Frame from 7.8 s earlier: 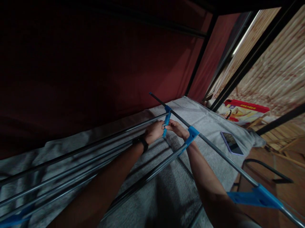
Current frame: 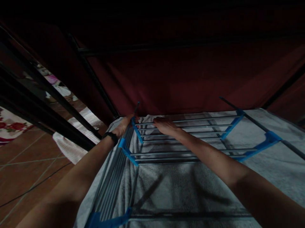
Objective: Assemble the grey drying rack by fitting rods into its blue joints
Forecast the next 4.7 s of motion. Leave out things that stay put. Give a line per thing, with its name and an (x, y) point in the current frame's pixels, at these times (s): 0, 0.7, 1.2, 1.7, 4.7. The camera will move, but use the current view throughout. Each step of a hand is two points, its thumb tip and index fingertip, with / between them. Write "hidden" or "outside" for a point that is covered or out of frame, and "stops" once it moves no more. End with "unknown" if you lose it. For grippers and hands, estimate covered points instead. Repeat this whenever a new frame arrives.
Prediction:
right hand: (153, 125)/(154, 124) (154, 124)/(154, 123) (154, 122)/(154, 123) (154, 123)/(154, 123) (241, 103)/(230, 111)

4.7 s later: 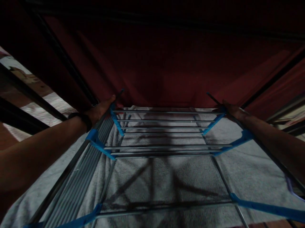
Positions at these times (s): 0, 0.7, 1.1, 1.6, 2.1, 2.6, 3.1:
grey metal rack with blue joints: (164, 152) (163, 152) (164, 149) (164, 149) (164, 149) (172, 146) (173, 146)
right hand: (223, 101)/(213, 108) (221, 100)/(216, 109) (241, 106)/(232, 108) (293, 148)/(269, 150) (267, 147)/(257, 141) (246, 140)/(241, 138) (247, 140)/(243, 137)

